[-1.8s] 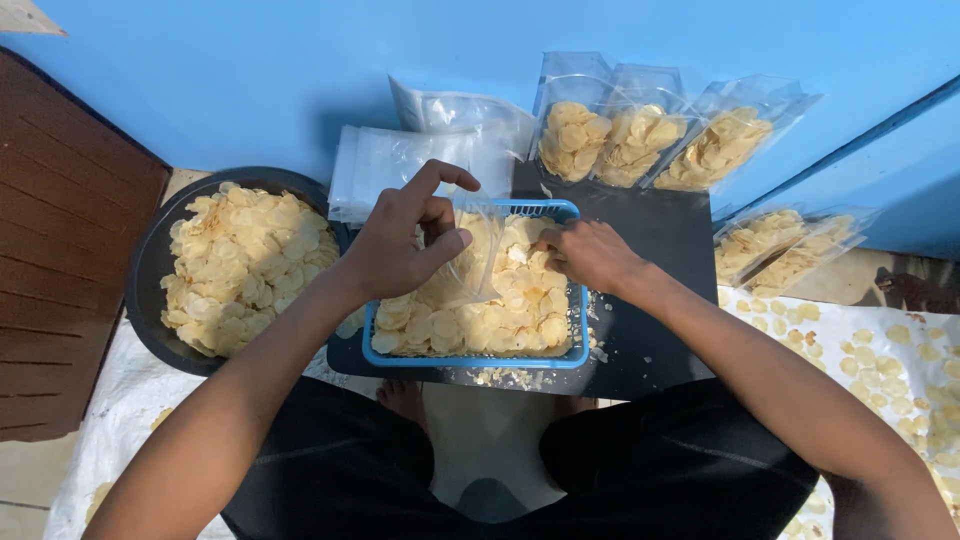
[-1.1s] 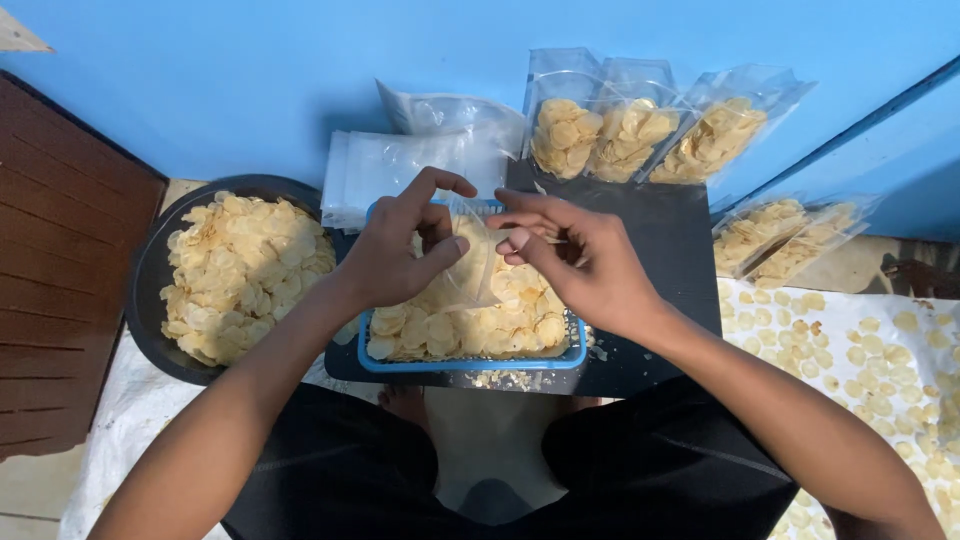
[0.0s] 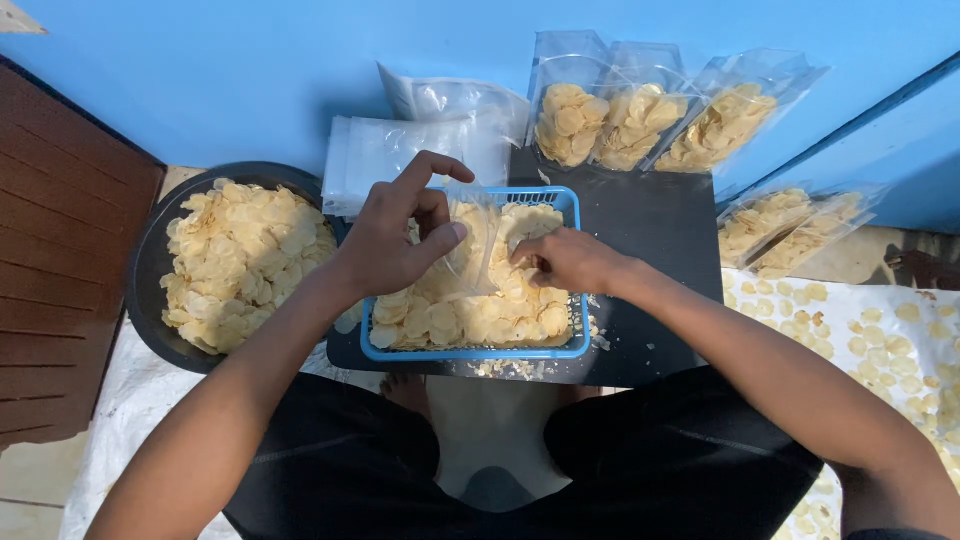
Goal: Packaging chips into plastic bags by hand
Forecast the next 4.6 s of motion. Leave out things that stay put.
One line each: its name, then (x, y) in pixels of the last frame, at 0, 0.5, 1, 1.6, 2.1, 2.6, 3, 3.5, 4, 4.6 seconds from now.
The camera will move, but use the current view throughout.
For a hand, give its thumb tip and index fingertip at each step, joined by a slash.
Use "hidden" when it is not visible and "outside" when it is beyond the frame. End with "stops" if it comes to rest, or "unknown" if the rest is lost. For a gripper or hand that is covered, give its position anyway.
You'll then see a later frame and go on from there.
pale yellow chip: hidden hidden hidden hidden hidden hidden hidden (551, 237) (551, 238) (546, 178)
right hand: (529, 282)/(514, 261) (531, 258)/(528, 248) (523, 216)/(511, 174) (518, 289)/(512, 253) (523, 228)/(518, 205) (526, 206)/(513, 169) (554, 256)/(550, 260) (552, 247)/(550, 237) (549, 243)/(552, 234) (543, 190)/(552, 156)

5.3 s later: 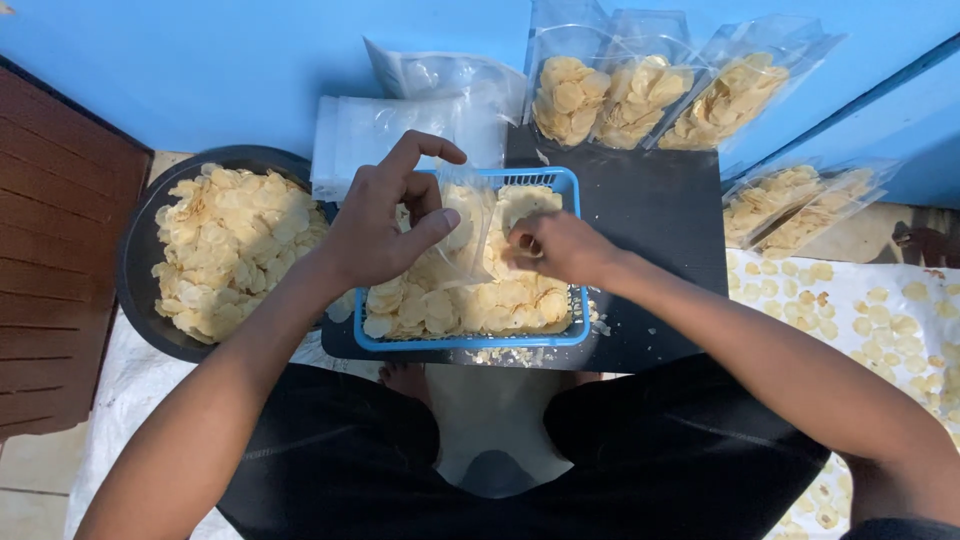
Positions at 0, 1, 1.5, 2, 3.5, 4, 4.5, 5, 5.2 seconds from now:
pale yellow chip: hidden hidden hidden hidden hidden hidden (532, 222) (538, 202) (529, 230)
right hand: (515, 265)/(512, 250) (511, 229)/(509, 214) (525, 184)/(511, 152) (481, 332)/(471, 322) (508, 276)/(494, 260) (567, 215)/(540, 203) (545, 216)/(538, 204) (554, 189)/(547, 184) (535, 230)/(524, 216)

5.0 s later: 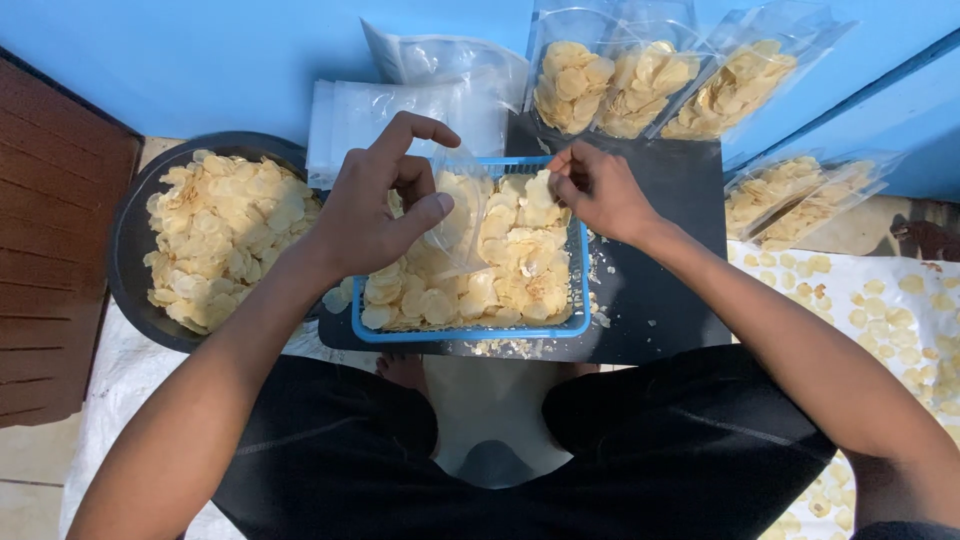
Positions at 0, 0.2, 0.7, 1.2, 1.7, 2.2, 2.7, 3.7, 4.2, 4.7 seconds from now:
pale yellow chip: (540, 191) (530, 219) (527, 184) hidden hidden hidden hidden hidden hidden hidden
pale yellow chip: hidden hidden hidden hidden hidden (540, 209) (502, 194) hidden hidden hidden
small bunch of chips: hidden hidden hidden hidden hidden hidden hidden (547, 207) (555, 147) hidden
left hand: (441, 191)/(456, 143) (441, 189)/(456, 144) (447, 192)/(458, 147) (461, 203)/(468, 152) (456, 201)/(461, 149) (457, 200)/(461, 149) (464, 199)/(478, 148) (453, 201)/(460, 150) stops
right hand: (557, 178)/(549, 172) (537, 219)/(526, 205) (545, 178)/(537, 168) (548, 163)/(524, 131) (544, 246)/(547, 238) (548, 203)/(549, 204) (526, 178)/(524, 136) (545, 209)/(546, 207) (551, 154)/(539, 140) (539, 159)/(514, 157)

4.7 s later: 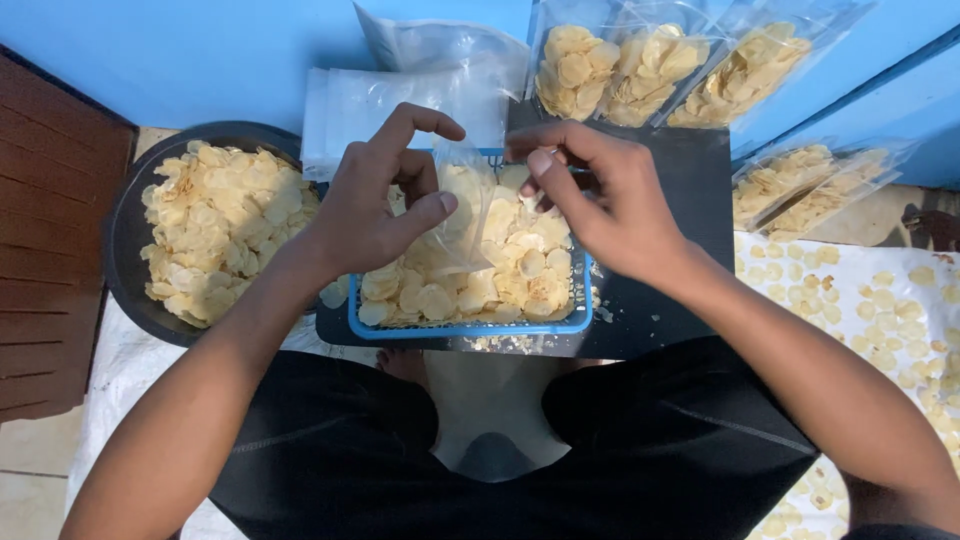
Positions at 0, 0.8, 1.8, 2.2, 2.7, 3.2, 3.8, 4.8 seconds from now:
right hand: (538, 153)/(512, 150) (530, 260)/(524, 260) (523, 250)/(518, 249) (498, 193)/(481, 141) (530, 240)/(523, 233) (522, 222)/(521, 215) (535, 153)/(519, 137) (536, 201)/(540, 189)

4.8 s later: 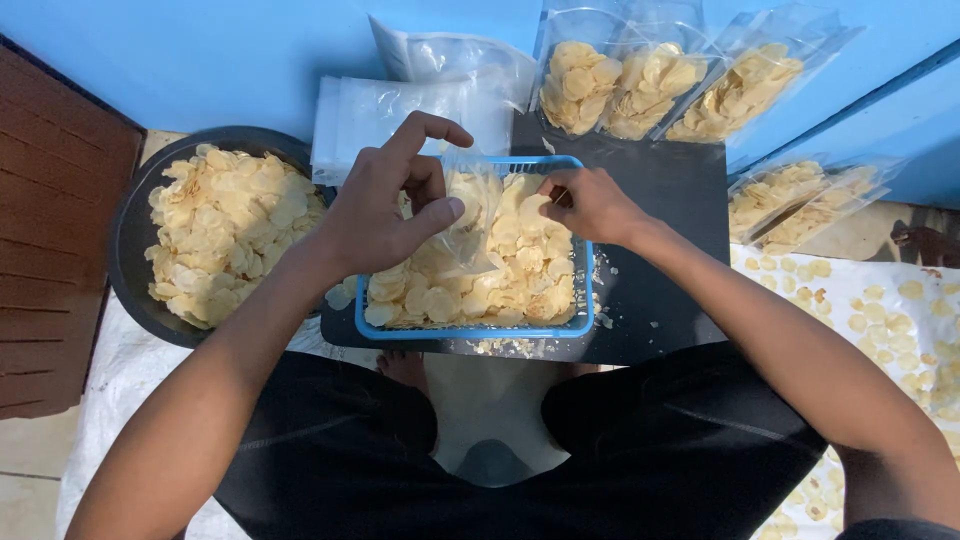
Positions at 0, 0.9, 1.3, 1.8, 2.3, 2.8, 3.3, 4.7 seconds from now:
clear plastic pouch: (465, 220) (467, 222) (465, 220) (466, 221) (478, 223) (488, 220) (506, 208) (414, 194)
pale yellow chip: hidden hidden (543, 199) (546, 207) (503, 164) hidden hidden hidden
left hand: (454, 194)/(468, 144) (457, 195)/(469, 144) (456, 194)/(468, 142) (457, 193)/(469, 142) (468, 198)/(480, 145) (481, 202)/(486, 136) (510, 275)/(457, 137) (469, 228)/(428, 152)
right hand: (541, 207)/(545, 196) (544, 236)/(534, 219) (549, 200)/(540, 188) (544, 215)/(544, 205) (526, 189)/(516, 142) (515, 199)/(504, 161) (563, 170)/(528, 153) (611, 132)/(579, 109)

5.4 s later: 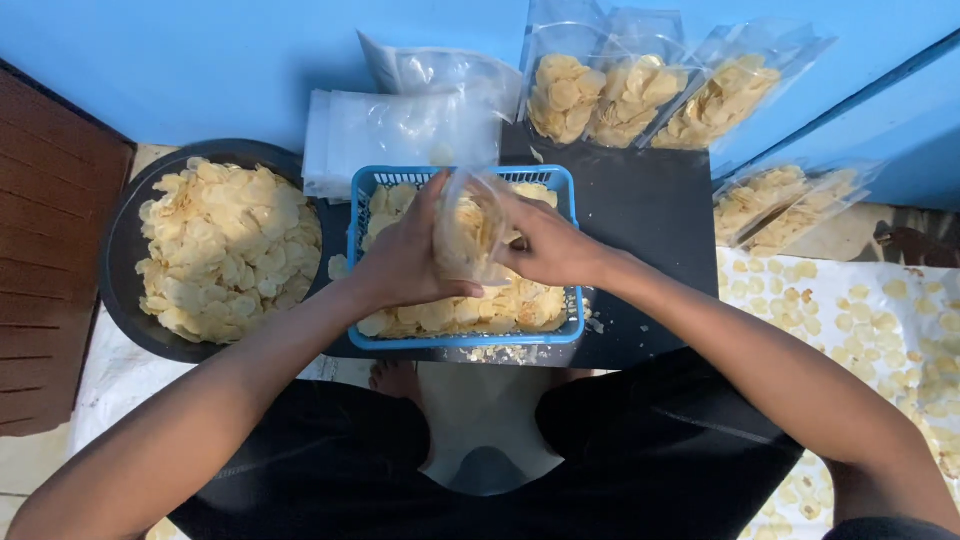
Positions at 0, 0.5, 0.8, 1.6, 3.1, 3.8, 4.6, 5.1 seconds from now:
clear plastic pouch: (473, 229) (466, 226) (462, 230) (447, 233) (461, 235) stops
small bunch of chips: hidden hidden hidden hidden (532, 166) (501, 223) hidden hidden
left hand: (491, 297)/(456, 163) (476, 225)/(464, 143) (470, 206)/(461, 150) (437, 198)/(455, 153) (456, 201)/(472, 154) (464, 203)/(481, 160) (441, 194)/(433, 169) (447, 201)/(440, 180)
right hand: (497, 243)/(465, 187) (492, 235)/(483, 232) (485, 242)/(471, 234) (535, 215)/(531, 203) (548, 164)/(543, 160) (528, 218)/(511, 198) (544, 220)/(542, 213) (552, 243)/(555, 237)

